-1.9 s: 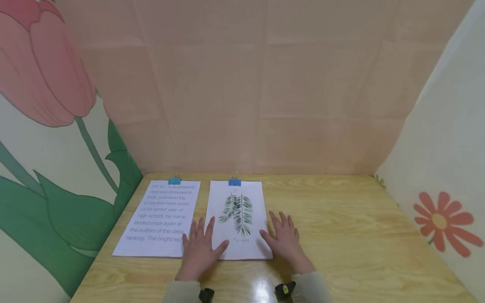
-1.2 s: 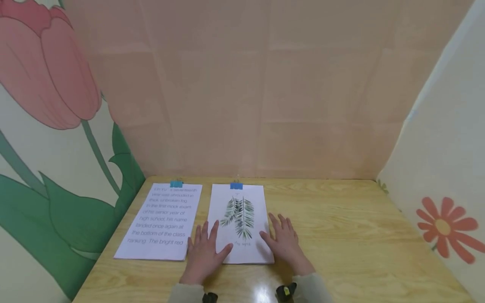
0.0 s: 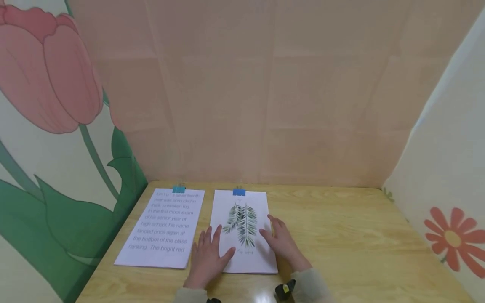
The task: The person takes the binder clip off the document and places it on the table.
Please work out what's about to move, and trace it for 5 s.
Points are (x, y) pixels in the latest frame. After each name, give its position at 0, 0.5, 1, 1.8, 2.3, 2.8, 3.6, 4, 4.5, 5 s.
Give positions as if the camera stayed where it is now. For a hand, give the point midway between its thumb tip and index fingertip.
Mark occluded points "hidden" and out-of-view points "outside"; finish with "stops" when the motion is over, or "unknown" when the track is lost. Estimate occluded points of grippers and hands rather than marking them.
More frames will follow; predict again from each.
blue binder clip: (239, 192) (239, 192) (239, 192) (239, 192) (239, 192) (242, 193) (248, 194) (252, 194) stops
paper stack with leaf picture: (242, 229) (242, 229) (242, 229) (242, 229) (242, 229) (244, 231) (256, 233) (259, 233) stops
left hand: (236, 238) (233, 232) (231, 230) (231, 224) (230, 223) (229, 222) (236, 216) (236, 212) (241, 212) (241, 214)
right hand: (275, 223) (271, 216) (269, 211) (268, 208) (276, 208) (282, 211) (288, 215) (291, 215) stops

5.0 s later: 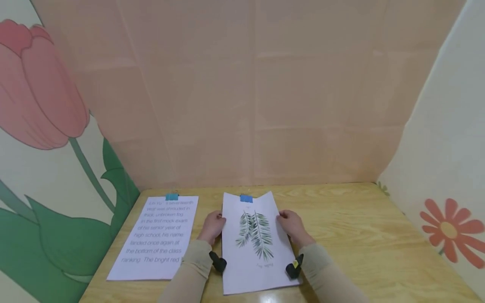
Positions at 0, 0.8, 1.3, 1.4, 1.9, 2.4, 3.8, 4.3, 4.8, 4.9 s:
blue binder clip: (246, 199) (255, 194) (258, 195) (259, 195) (260, 197) (262, 199) (262, 188) (266, 184) (271, 189) (272, 190)
right hand: (288, 216) (276, 191) (273, 182) (272, 181) (268, 186) (271, 186) (274, 180) (280, 176) (285, 179) (285, 180)

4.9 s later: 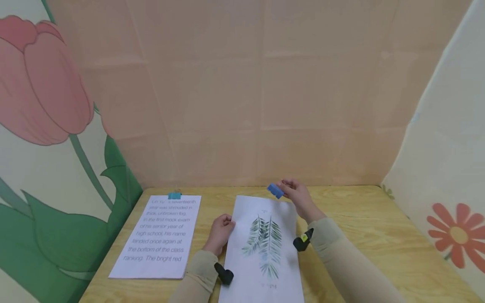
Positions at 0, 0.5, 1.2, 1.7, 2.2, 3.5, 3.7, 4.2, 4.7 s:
blue binder clip: (276, 191) (281, 193) (290, 197) (296, 200) (303, 204) (314, 215) (316, 216) (315, 219) (315, 220)
right hand: (289, 181) (294, 184) (303, 187) (308, 190) (316, 195) (328, 207) stops

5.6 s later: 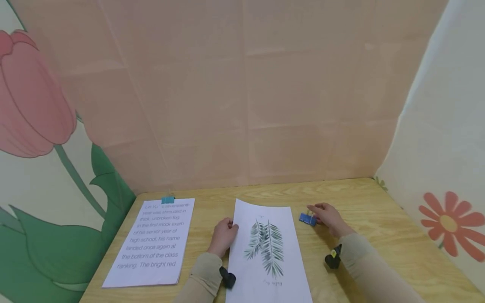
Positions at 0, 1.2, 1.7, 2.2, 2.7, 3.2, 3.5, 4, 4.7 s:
left hand: (245, 226) (240, 222) (235, 221) (224, 219) (212, 218) (199, 216) (197, 220) (192, 224) (180, 226)
right hand: (322, 206) (322, 207) (323, 198) (303, 198) (285, 202) (262, 210) (250, 213) (242, 216) (231, 216)

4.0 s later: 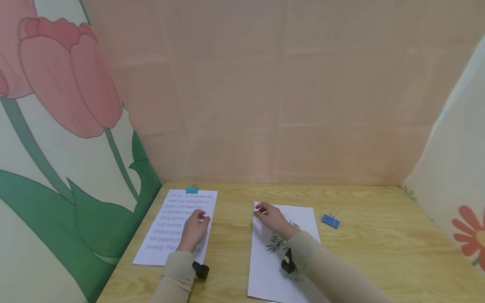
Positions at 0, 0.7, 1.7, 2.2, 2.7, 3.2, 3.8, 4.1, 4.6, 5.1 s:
paper stack with printed text: (180, 226) (180, 226) (180, 226) (180, 226) (180, 226) (180, 226) (185, 226) (185, 226) (190, 228) (198, 230)
teal binder clip: (192, 190) (192, 190) (192, 190) (192, 190) (192, 190) (192, 190) (194, 189) (194, 189) (197, 191) (203, 192)
left hand: (215, 215) (204, 216) (185, 216) (172, 215) (170, 219) (169, 220) (170, 222) (170, 222) (172, 222) (178, 224)
right hand: (264, 212) (253, 211) (239, 217) (233, 221) (225, 224) (222, 225) (219, 226) (220, 226) (226, 226) (233, 228)

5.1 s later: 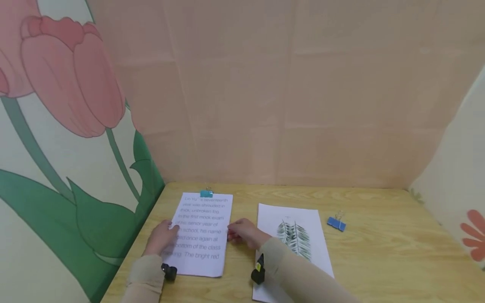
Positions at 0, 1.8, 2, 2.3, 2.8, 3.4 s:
paper stack with printed text: (200, 232) (212, 234) stops
teal binder clip: (206, 194) (220, 195) stops
left hand: (181, 225) (198, 216) (197, 215) (197, 219) (198, 213) (198, 212)

